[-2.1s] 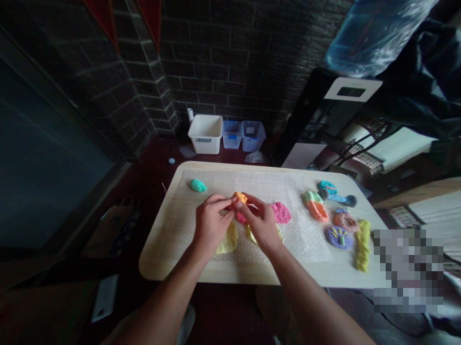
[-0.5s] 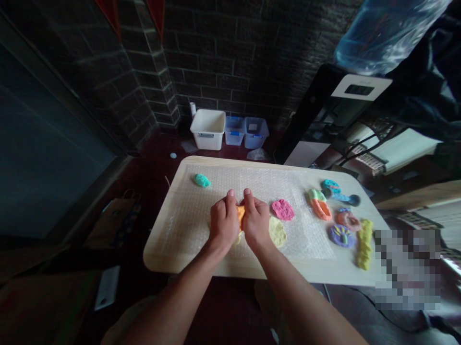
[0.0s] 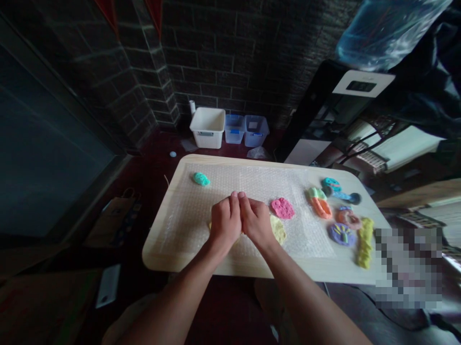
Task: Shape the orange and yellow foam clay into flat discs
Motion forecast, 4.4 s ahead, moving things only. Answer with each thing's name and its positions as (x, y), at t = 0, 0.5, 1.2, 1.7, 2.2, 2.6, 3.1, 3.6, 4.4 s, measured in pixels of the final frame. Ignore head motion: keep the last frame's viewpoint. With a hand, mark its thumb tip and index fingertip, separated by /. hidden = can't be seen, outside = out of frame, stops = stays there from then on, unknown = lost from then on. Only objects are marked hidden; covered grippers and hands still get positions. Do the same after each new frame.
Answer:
left hand: (238, 193)/(241, 211) (216, 183)/(226, 201) (233, 190)/(233, 204) (234, 188)/(237, 206) (234, 192)/(239, 208) (232, 187)/(236, 206) (239, 188)/(238, 192) (234, 189)/(241, 201) (228, 190)/(227, 209)
right hand: (237, 193)/(241, 217) (233, 197)/(232, 208) (240, 192)/(234, 209) (244, 188)/(244, 212) (240, 189)/(242, 212) (246, 185)/(247, 207) (252, 211)/(241, 206) (236, 211)/(238, 220) (232, 221)/(227, 225)

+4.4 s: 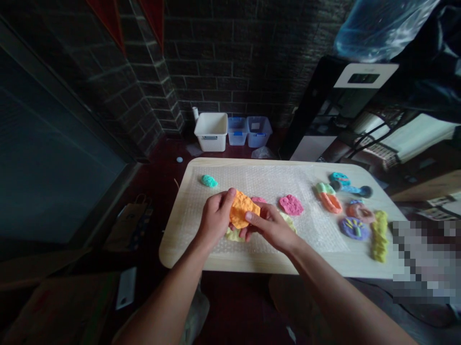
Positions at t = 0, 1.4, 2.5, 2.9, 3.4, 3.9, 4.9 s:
orange foam clay: (243, 209) (270, 222) (267, 194) (264, 195) (267, 193) (267, 194) (263, 195)
left hand: (236, 188)/(236, 207) (271, 217)/(265, 219) (267, 188)/(264, 192) (258, 183)/(256, 194) (266, 191)/(264, 191) (258, 184)/(261, 186) (262, 189)/(263, 192)
right hand: (242, 216)/(237, 221) (275, 208)/(270, 211) (272, 182)/(267, 190) (270, 183)/(266, 185) (273, 185)/(269, 187) (273, 185)/(267, 187) (272, 191)/(265, 184)

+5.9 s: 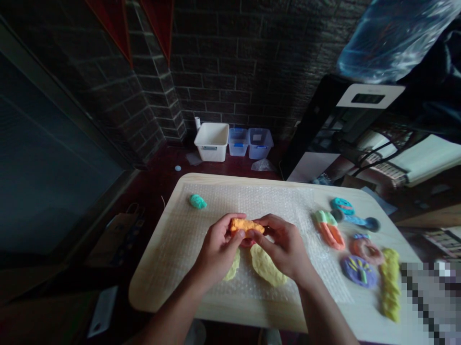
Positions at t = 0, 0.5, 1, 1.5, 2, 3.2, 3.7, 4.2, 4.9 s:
orange foam clay: (246, 227) (247, 230) (244, 224) (254, 234) (246, 232) (256, 249) (264, 249) (260, 250) (249, 253)
left hand: (248, 229)/(247, 217) (244, 221)/(247, 222) (252, 229)/(256, 221) (258, 243)/(263, 230) (237, 219)/(239, 230) (248, 221)/(255, 235) (252, 226)/(259, 239) (248, 223)/(257, 237) (239, 218)/(247, 235)
right hand: (250, 231)/(248, 229) (251, 236)/(250, 213) (251, 232)/(244, 228) (254, 235)/(255, 246) (256, 230)/(252, 240) (268, 214)/(267, 240) (272, 211)/(270, 235) (266, 216)/(262, 236) (249, 226)/(253, 246)

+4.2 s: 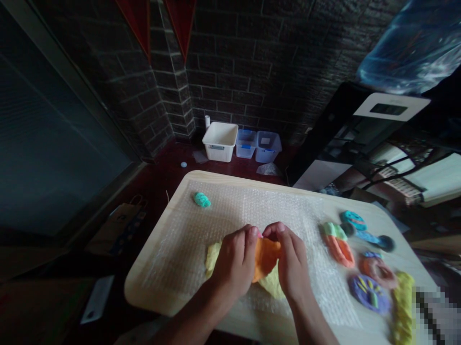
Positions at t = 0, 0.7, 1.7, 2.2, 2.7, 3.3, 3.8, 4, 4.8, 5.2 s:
orange foam clay: (265, 259) (253, 260) (268, 247) (260, 249) (261, 264) (255, 249) (261, 265) (262, 260) (255, 264) (258, 254)
left hand: (254, 228)/(263, 244) (245, 222)/(251, 240) (264, 234)/(264, 244) (267, 236)/(265, 249) (260, 235)/(262, 253) (247, 222)/(246, 239) (257, 235)/(263, 250) (257, 231)/(262, 250) (244, 220)/(253, 239) (251, 224)/(250, 241)
right hand: (274, 222)/(267, 243) (255, 231)/(257, 253) (281, 222)/(278, 243) (268, 231)/(269, 252) (263, 236)/(267, 258) (257, 239)/(255, 246) (261, 231)/(260, 247) (267, 228)/(270, 253) (260, 231)/(259, 254) (268, 223)/(264, 247)

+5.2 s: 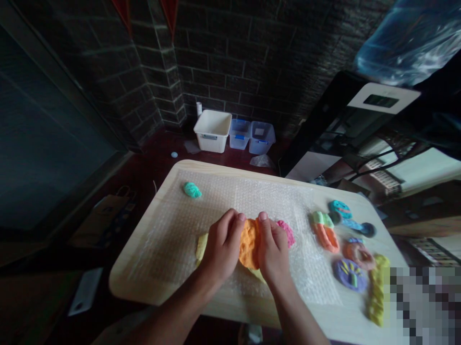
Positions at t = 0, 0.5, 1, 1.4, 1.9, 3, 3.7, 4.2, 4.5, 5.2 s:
orange foam clay: (249, 243) (251, 242) (250, 246) (246, 246) (246, 242) (244, 255) (228, 225) (242, 236) (231, 226) (234, 204)
left hand: (242, 214)/(241, 231) (249, 221)/(250, 233) (252, 227)/(251, 232) (242, 220)/(240, 237) (239, 210)/(237, 230) (240, 211)/(242, 236) (220, 203)/(219, 221) (243, 218)/(240, 232) (228, 205)/(226, 221) (229, 201)/(227, 208)
right hand: (259, 213)/(255, 236) (256, 216)/(253, 235) (262, 223)/(248, 236) (251, 218)/(248, 241) (255, 216)/(249, 237) (250, 211)/(244, 238) (238, 218)/(236, 225) (254, 209)/(245, 220) (241, 212)/(236, 219) (240, 219)/(241, 214)

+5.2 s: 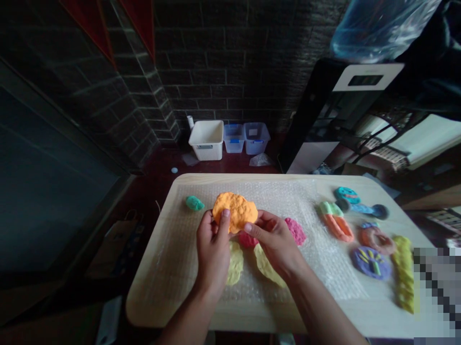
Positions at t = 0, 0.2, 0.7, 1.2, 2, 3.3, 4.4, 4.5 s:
orange foam clay: (235, 211) (241, 211) (240, 217) (245, 218) (253, 225) (251, 251) (255, 244) (251, 249)
left hand: (229, 209)/(230, 216) (244, 216)/(240, 212) (249, 224)/(248, 221) (251, 227)/(252, 223) (253, 225)/(251, 220) (250, 224)/(250, 231) (249, 225)/(245, 221) (247, 224)/(248, 223)
right hand: (243, 225)/(244, 220) (248, 223)/(247, 224) (247, 230)/(247, 232) (255, 232)/(249, 227) (254, 226)/(248, 223) (246, 231)/(248, 228) (257, 221)/(251, 214) (251, 231)/(245, 219)

